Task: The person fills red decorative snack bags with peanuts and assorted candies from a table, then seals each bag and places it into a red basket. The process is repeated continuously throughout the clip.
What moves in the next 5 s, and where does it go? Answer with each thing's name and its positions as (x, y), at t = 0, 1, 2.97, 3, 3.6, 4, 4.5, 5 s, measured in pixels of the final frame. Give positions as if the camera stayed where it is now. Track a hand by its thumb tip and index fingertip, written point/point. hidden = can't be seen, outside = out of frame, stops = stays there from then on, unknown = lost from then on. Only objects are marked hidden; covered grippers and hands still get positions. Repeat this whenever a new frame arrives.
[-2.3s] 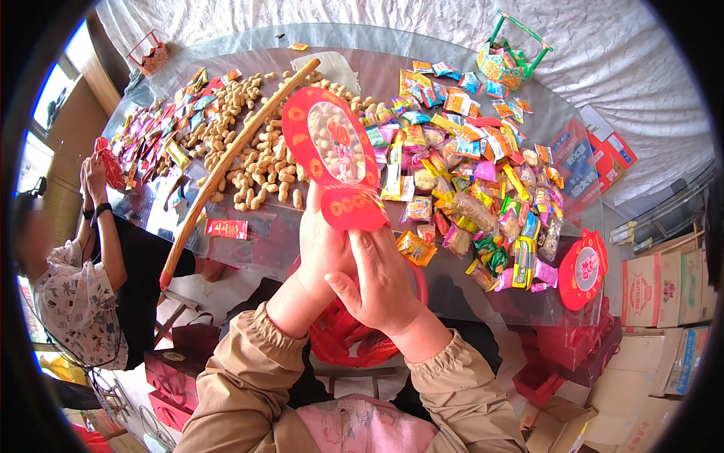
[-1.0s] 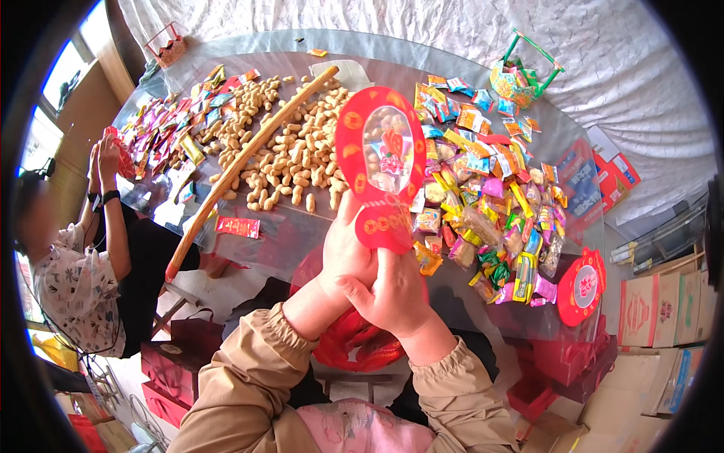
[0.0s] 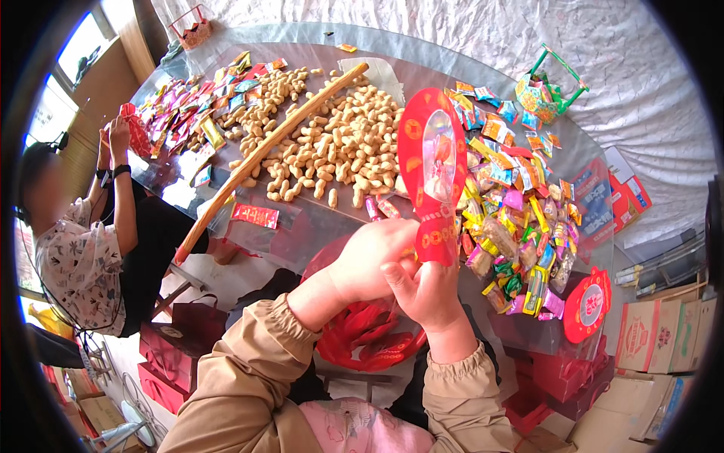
red decorative snack bag: (433, 170) (395, 193) (385, 198) (383, 198) (369, 200) (356, 184) (318, 172) (301, 172)
left hand: (424, 264)/(421, 237) (403, 260)/(427, 198) (395, 256)/(432, 216) (393, 257)/(431, 215) (386, 244)/(415, 220) (357, 201)/(388, 183) (287, 155)/(330, 146) (262, 152)/(303, 144)
right hand: (376, 272)/(408, 223) (339, 302)/(381, 220) (332, 296)/(397, 209) (333, 295)/(396, 208) (334, 282)/(370, 213) (339, 275)/(365, 223) (444, 233)/(458, 207) (370, 245)/(369, 218)

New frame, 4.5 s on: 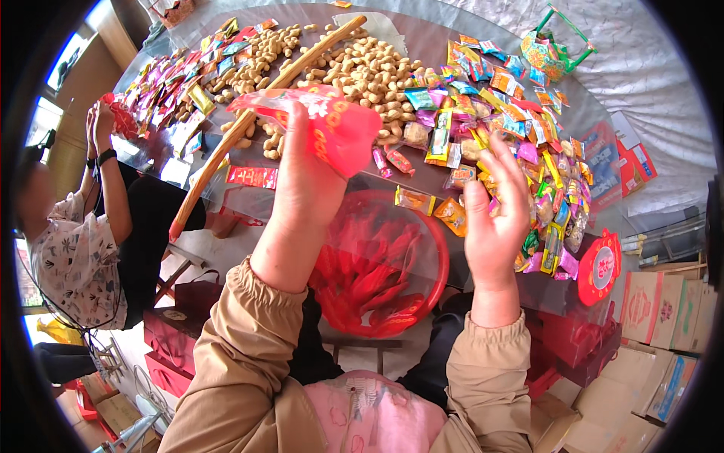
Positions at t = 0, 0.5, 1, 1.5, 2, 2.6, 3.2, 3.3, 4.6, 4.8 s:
red decorative snack bag: (320, 121) (301, 123) (274, 117) (269, 116) (282, 117) (350, 132) (351, 134) (344, 133) (330, 125) (341, 131)
peanut in shell: hidden hidden hidden (385, 150) (393, 159) (417, 140) hidden hidden hidden hidden
yellow-edged snack packet: (440, 137) (440, 137) (440, 137) (440, 137) (440, 137) (440, 137) (440, 137) (440, 137) (479, 125) (425, 159)
left hand: (285, 104)/(331, 94) (257, 104)/(301, 94) (232, 101)/(275, 87) (229, 100)/(272, 86) (237, 101)/(291, 85) (296, 108)/(362, 99) (284, 116)/(377, 101) (277, 116)/(372, 96) (263, 117)/(354, 92) (270, 118)/(365, 96)
right hand: (464, 181)/(478, 154) (379, 200)/(378, 171) (375, 182)/(373, 152) (392, 165)/(387, 138) (406, 167)/(399, 154) (407, 156)/(412, 121) (440, 150)/(460, 125) (449, 145)/(462, 123) (496, 154)/(518, 136) (459, 186)/(478, 174)

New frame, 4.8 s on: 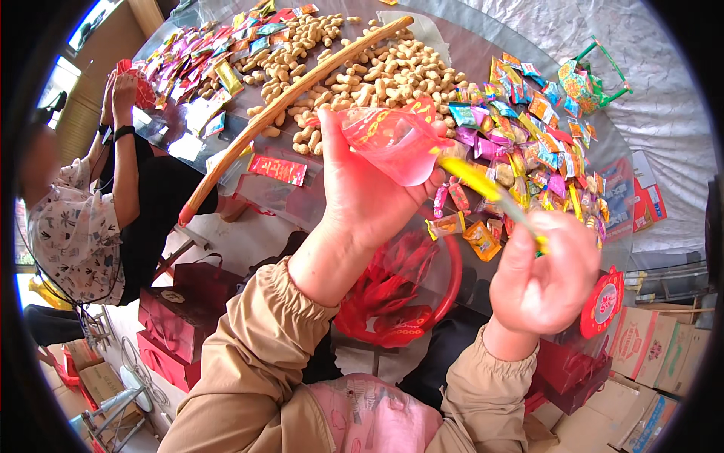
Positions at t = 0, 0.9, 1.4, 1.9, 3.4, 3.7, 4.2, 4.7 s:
red decorative snack bag: (388, 138) (397, 140) (386, 131) (378, 125) (431, 154) (421, 153) stops
yellow-edged snack packet: (489, 195) (425, 182) (415, 168) hidden (401, 120) (384, 120) (391, 117) (387, 125)
left hand: (311, 111)/(419, 105) (310, 119)/(434, 100) (300, 123)/(423, 96) (303, 120)/(422, 100) (423, 174)/(485, 182) (423, 174)/(480, 176) (404, 153)/(480, 152) (415, 154)/(482, 165)
right hand: (512, 226)/(540, 224) (448, 228)/(447, 209) (442, 224)/(442, 199) (384, 253)/(419, 202) (378, 264)/(416, 188) (387, 252)/(412, 183) (393, 236)/(412, 180) (395, 236)/(412, 197)

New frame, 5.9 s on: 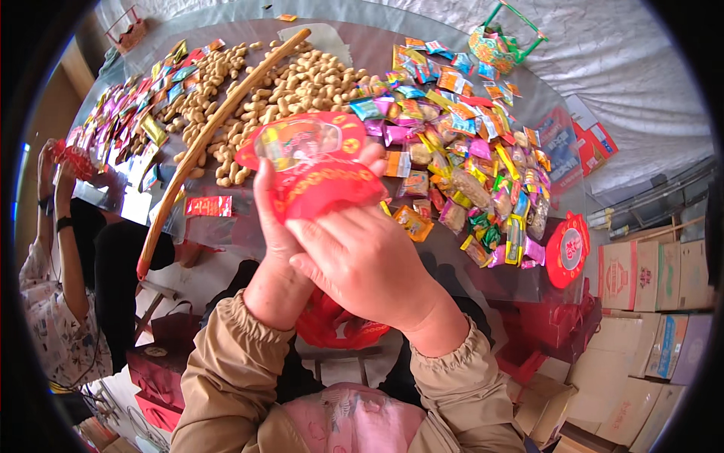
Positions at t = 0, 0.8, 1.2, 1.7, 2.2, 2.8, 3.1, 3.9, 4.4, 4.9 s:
red decorative snack bag: (313, 161) (301, 157) (302, 159) (293, 156) (289, 151) (312, 146) (297, 145) (294, 156) (298, 160) (318, 161)
yellow-edged green snack packet: (441, 168) (438, 167) (419, 151) (344, 195) (261, 138) (277, 129) hidden hidden hidden hidden
yellow wrapped snack stick: hidden hidden hidden hidden hidden hidden hidden (435, 168) (392, 171) (341, 195)
left hand: (252, 157)/(353, 138) (232, 148)/(338, 123) (232, 150)/(339, 123) (232, 152)/(341, 119) (244, 157)/(352, 127) (286, 158)/(366, 142) (262, 156)/(362, 138) (236, 149)/(324, 128) (233, 153)/(332, 128) (254, 159)/(365, 138)
right hand: (294, 261)/(309, 240) (434, 173)/(441, 156) (447, 177)/(462, 149) (360, 217)/(348, 202) (307, 264)/(334, 194) (287, 261)/(327, 189) (291, 262)/(328, 194) (434, 174)/(435, 155) (406, 178)/(416, 175) (350, 221)/(349, 201)

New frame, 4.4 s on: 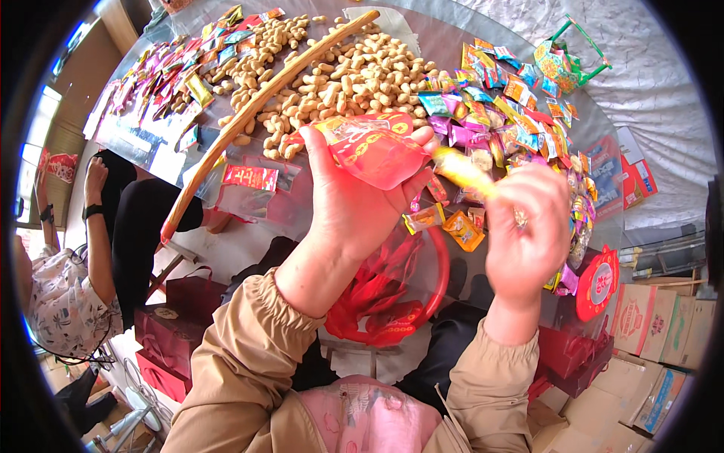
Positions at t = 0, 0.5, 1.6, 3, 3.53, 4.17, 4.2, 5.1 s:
red decorative snack bag: (364, 145) (388, 151) (390, 146) (391, 150) (367, 146) (375, 145) (375, 145) (383, 148)
yellow wrapped snack stick: (469, 178) (411, 193) (355, 123) hidden hidden hidden hidden hidden
clear-wrapped brown snack bar: (522, 204) (522, 204) (522, 204) (522, 204) (522, 204) (527, 188) (526, 187) (456, 217)
left hand: (293, 125)/(404, 117) (318, 135)/(439, 135) (357, 149)/(451, 154) (323, 129)/(409, 126) (305, 124)/(400, 123) (313, 121)/(405, 125) (311, 121)/(407, 124) (333, 137)/(432, 130)
right hand: (483, 188)/(495, 188) (416, 222)/(419, 201) (385, 250)/(392, 195) (380, 258)/(388, 212) (546, 202)/(552, 195) (524, 203)/(539, 186) (524, 201)/(538, 184) (439, 222)/(461, 201)

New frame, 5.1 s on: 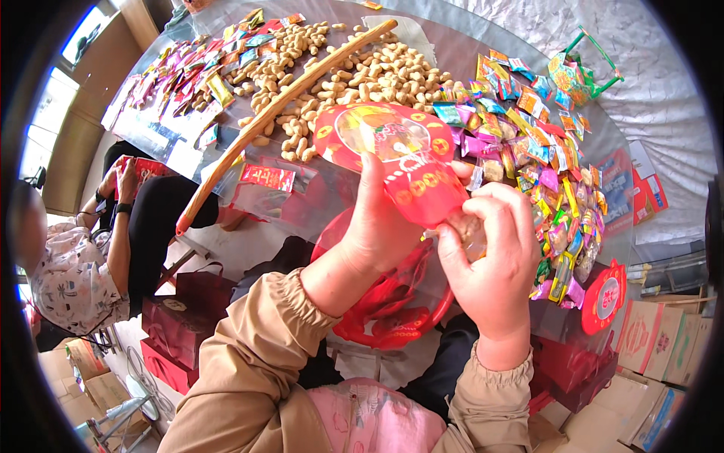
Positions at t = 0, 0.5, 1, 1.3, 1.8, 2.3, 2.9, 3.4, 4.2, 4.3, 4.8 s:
red decorative snack bag: (396, 155) (396, 152) (415, 160) (427, 171) (426, 178) (428, 175) (406, 154) (351, 137) (359, 142) (362, 142) (366, 145)
yellow wrapped snack stick: hidden (356, 123) (393, 141) (402, 153) (405, 159) (410, 160) hidden hidden hidden hidden hidden
clear-wrapped brown snack bar: (462, 223) (412, 176) (435, 172) (445, 179) (448, 182) (450, 182) (422, 156) hidden hidden hidden hidden
left hand: (350, 143)/(444, 140) (346, 150)/(458, 155) (401, 185)/(466, 176) (431, 212)/(477, 200) (448, 228)/(484, 209) (448, 234)/(482, 213) (394, 168)/(455, 168) (317, 125)/(391, 118) (314, 123)/(401, 121) stops
right hand: (447, 229)/(468, 208) (448, 231)/(468, 219) (453, 229)/(468, 213) (464, 224)/(478, 214) (456, 213)/(483, 212) (452, 214)/(474, 204) (460, 219)/(452, 199) (525, 188)/(526, 186) (494, 186)/(500, 161) (493, 187)/(502, 163) (494, 190)/(504, 170)

